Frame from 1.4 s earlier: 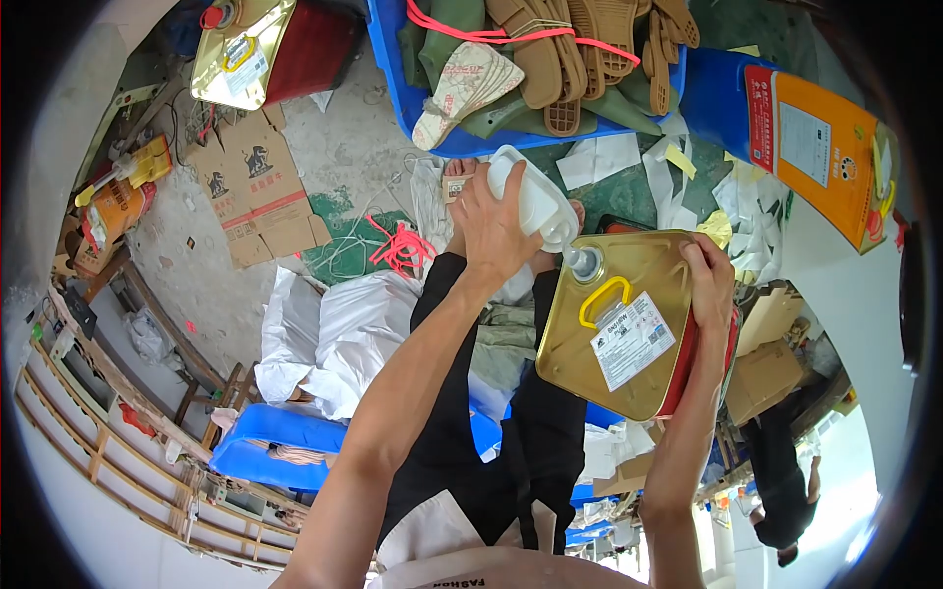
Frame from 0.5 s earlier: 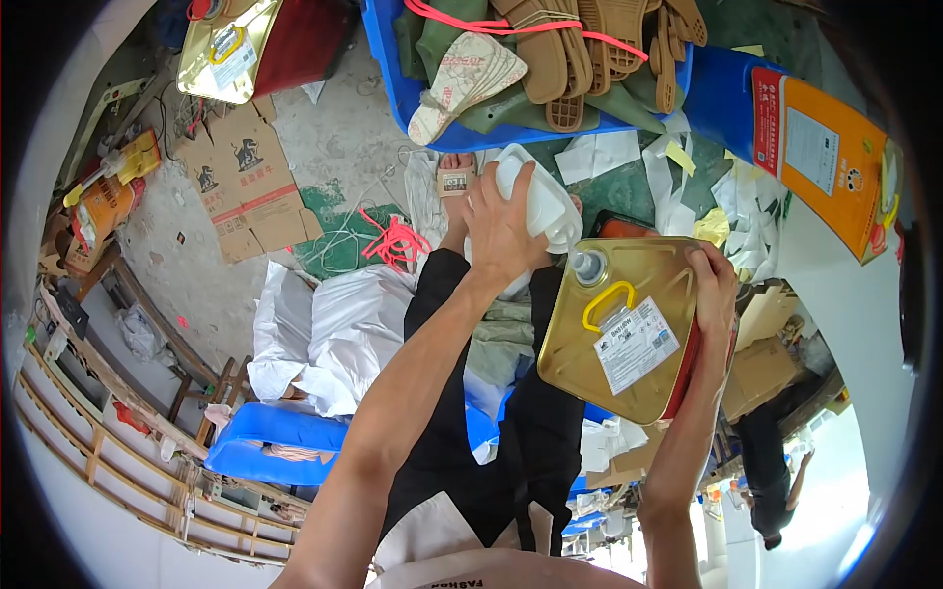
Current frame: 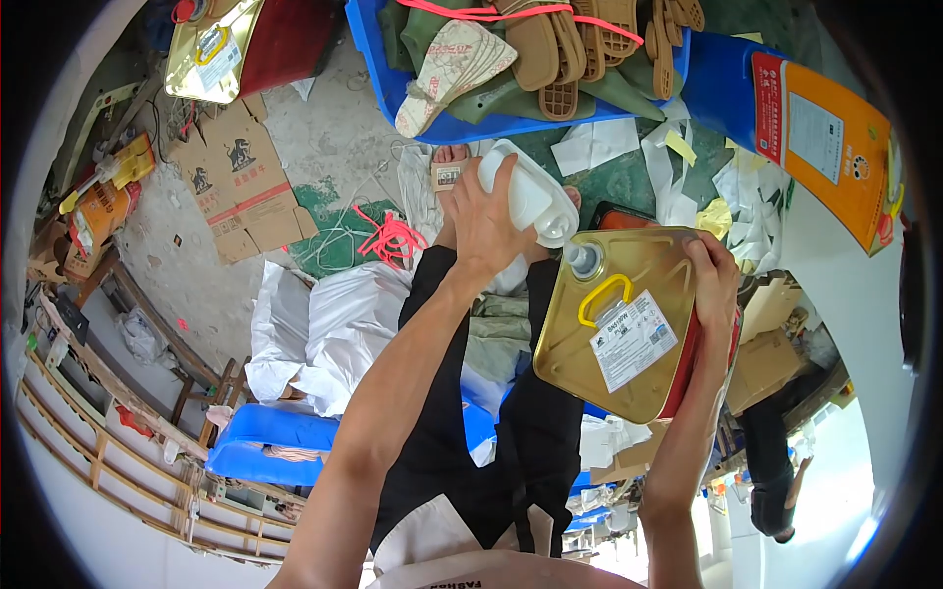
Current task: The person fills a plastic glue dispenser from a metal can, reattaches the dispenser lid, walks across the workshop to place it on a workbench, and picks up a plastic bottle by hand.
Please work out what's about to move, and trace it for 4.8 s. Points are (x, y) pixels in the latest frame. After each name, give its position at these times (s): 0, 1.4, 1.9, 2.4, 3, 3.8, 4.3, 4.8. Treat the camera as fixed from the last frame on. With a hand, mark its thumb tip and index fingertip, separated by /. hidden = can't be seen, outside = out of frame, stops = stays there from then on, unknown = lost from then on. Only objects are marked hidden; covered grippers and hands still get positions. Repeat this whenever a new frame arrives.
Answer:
white plastic glue dispenser: (532, 193) (527, 190) (526, 184) (523, 184) (522, 181) stops
red metal can with gold top: (626, 322) (628, 309) (626, 304) (624, 304) (624, 299) (624, 293) (633, 287) (635, 284)
left hand: (528, 228)/(512, 156) (521, 223)/(503, 158) (521, 220)/(503, 153) (520, 219)/(500, 153) (522, 218)/(499, 153) (521, 215)/(497, 149) stops
right hand: (691, 240)/(688, 235) (674, 225)/(676, 221) (671, 217)/(674, 215) (670, 216)/(673, 212) (668, 207)/(671, 207) (666, 199)/(670, 201) (667, 196)/(670, 201) (667, 188)/(669, 194)

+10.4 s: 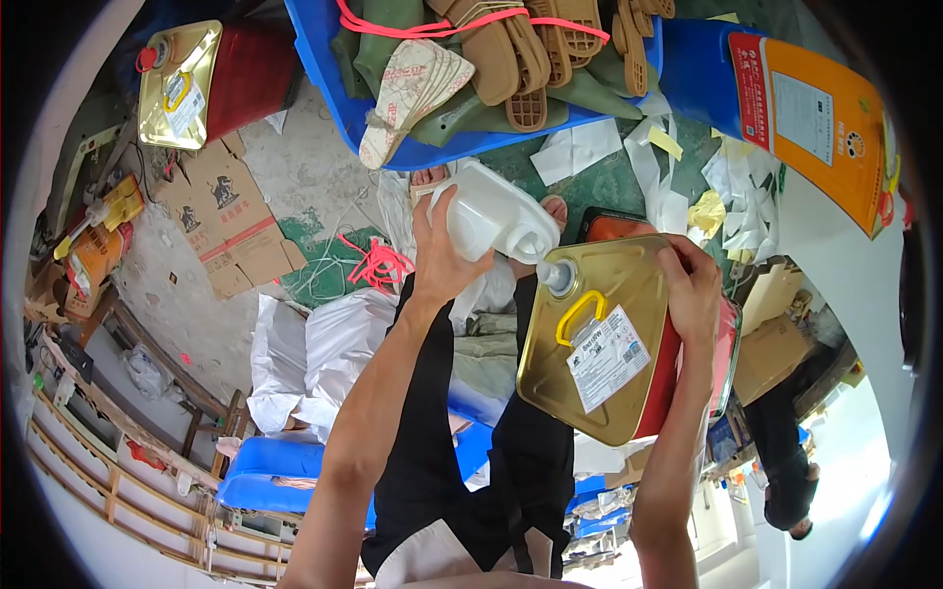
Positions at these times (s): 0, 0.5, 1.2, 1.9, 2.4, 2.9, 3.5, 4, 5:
white plastic glue dispenser: (497, 215) (496, 219) (505, 223) (507, 230) (527, 251) (569, 276) (610, 298) (568, 272) (520, 248)
red metal can with gold top: (610, 337) (608, 333) (614, 357) (614, 367) (624, 392) (652, 413) (675, 423) (657, 408) (624, 375)
left hand: (486, 251)/(453, 186) (483, 254)/(450, 190) (490, 258)/(456, 191) (490, 262)/(455, 196) (508, 282)/(480, 208) (542, 309)/(518, 235) (586, 339)/(574, 281) (548, 307)/(521, 242) (508, 277)/(476, 210)
right hand: (661, 252)/(664, 239) (656, 243)/(659, 236) (677, 285)/(673, 263) (680, 303)/(679, 279) (701, 355)/(700, 325) (724, 385)/(722, 354) (742, 403)/(739, 369) (729, 370)/(726, 342) (693, 305)/(689, 285)

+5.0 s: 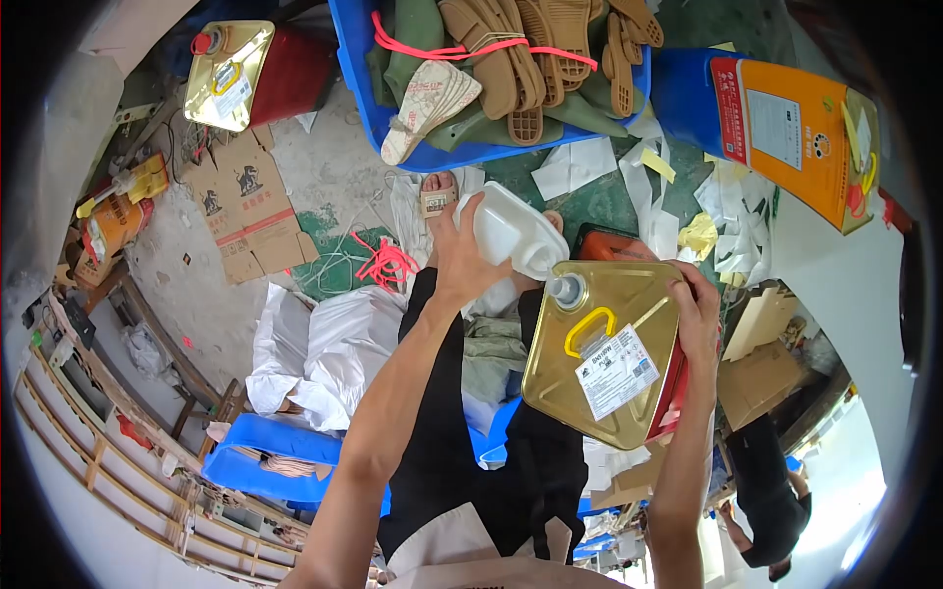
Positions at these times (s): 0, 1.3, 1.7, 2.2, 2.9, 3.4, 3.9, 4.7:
right hand: (674, 281)/(670, 266) (677, 278)/(671, 263) (685, 291)/(676, 275) (687, 294)/(678, 276) (678, 282)/(672, 265) (680, 284)/(675, 267) (675, 278)/(672, 260) (688, 296)/(682, 274)

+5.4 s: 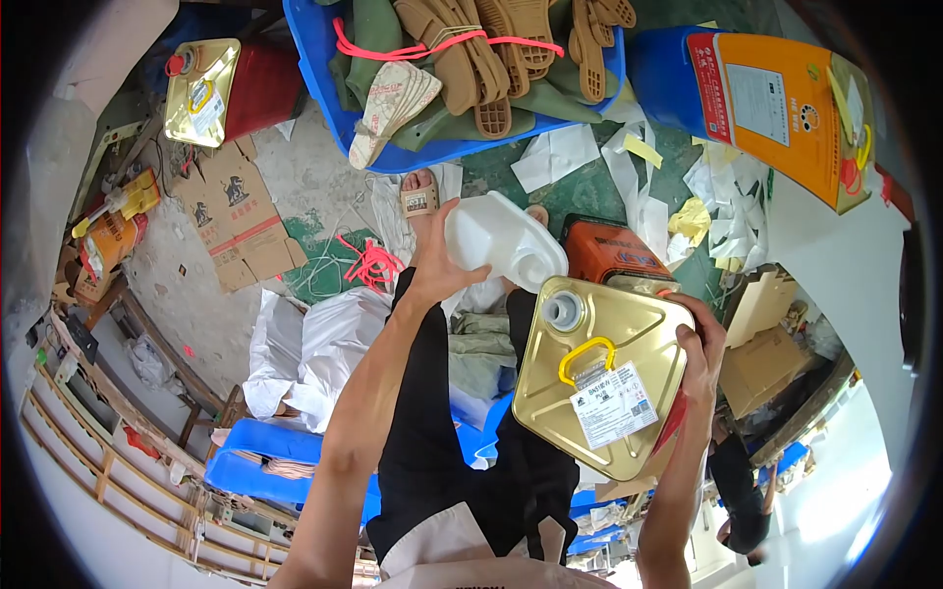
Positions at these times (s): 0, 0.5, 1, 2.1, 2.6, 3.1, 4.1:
white plastic glue dispenser: (504, 240) (538, 256) (569, 260) (393, 114) (381, 50) (393, 52) (395, 58)
red metal can with gold top: (604, 377) (633, 394) (650, 399) (661, 399) (665, 403) (665, 402) (649, 403)
left hand: (487, 269)/(455, 200) (518, 284)/(488, 209) (547, 297)/(509, 216) (358, 154)/(340, 139) (351, 78)/(348, 77) (359, 70)/(357, 71) (631, 411)/(630, 380)
right hand: (680, 330)/(674, 300) (726, 368)/(713, 335) (746, 385)/(732, 351) (755, 385)/(742, 355) (762, 392)/(746, 362) (764, 391)/(746, 360) (733, 430)/(728, 404)

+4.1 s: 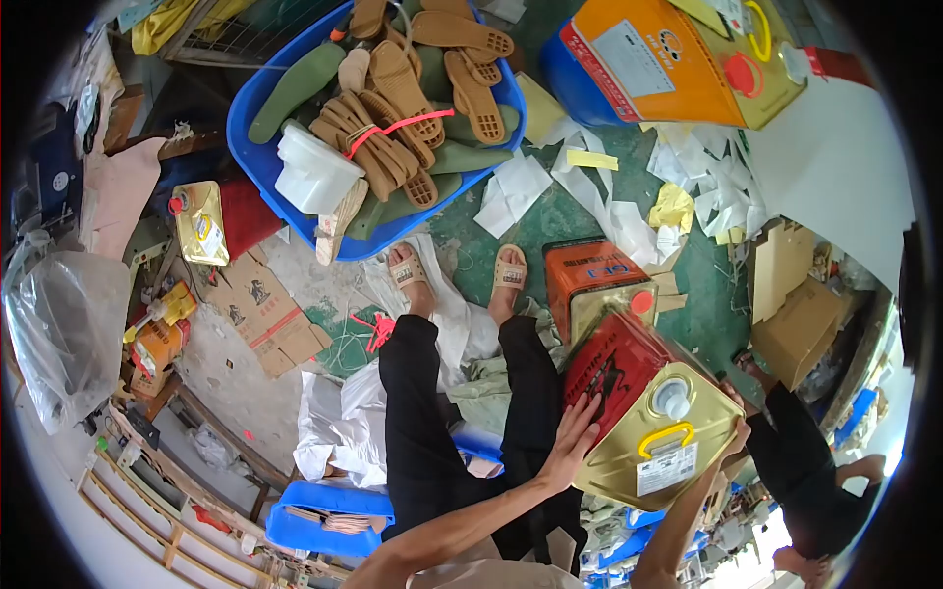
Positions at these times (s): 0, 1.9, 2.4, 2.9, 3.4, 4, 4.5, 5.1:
red metal can with gold top: (648, 412) (635, 383) stops
small red can cap: (744, 75) hidden hidden (730, 429) (721, 418) (720, 427) (714, 418) (712, 420)
left hand: (596, 425)/(596, 394) (421, 402)/(413, 382) (407, 394)/(402, 380) (417, 398)/(412, 384) (410, 400)/(405, 387) (407, 397)/(403, 385) (402, 399)/(399, 388) (355, 378)/(358, 368)
right hand: (745, 420)/(732, 392) (717, 71)/(743, 62) (730, 83)/(727, 85) (723, 433)/(734, 417) (708, 432)/(721, 414) (709, 429)/(737, 410) (716, 417)/(727, 413) (703, 425)/(729, 412)

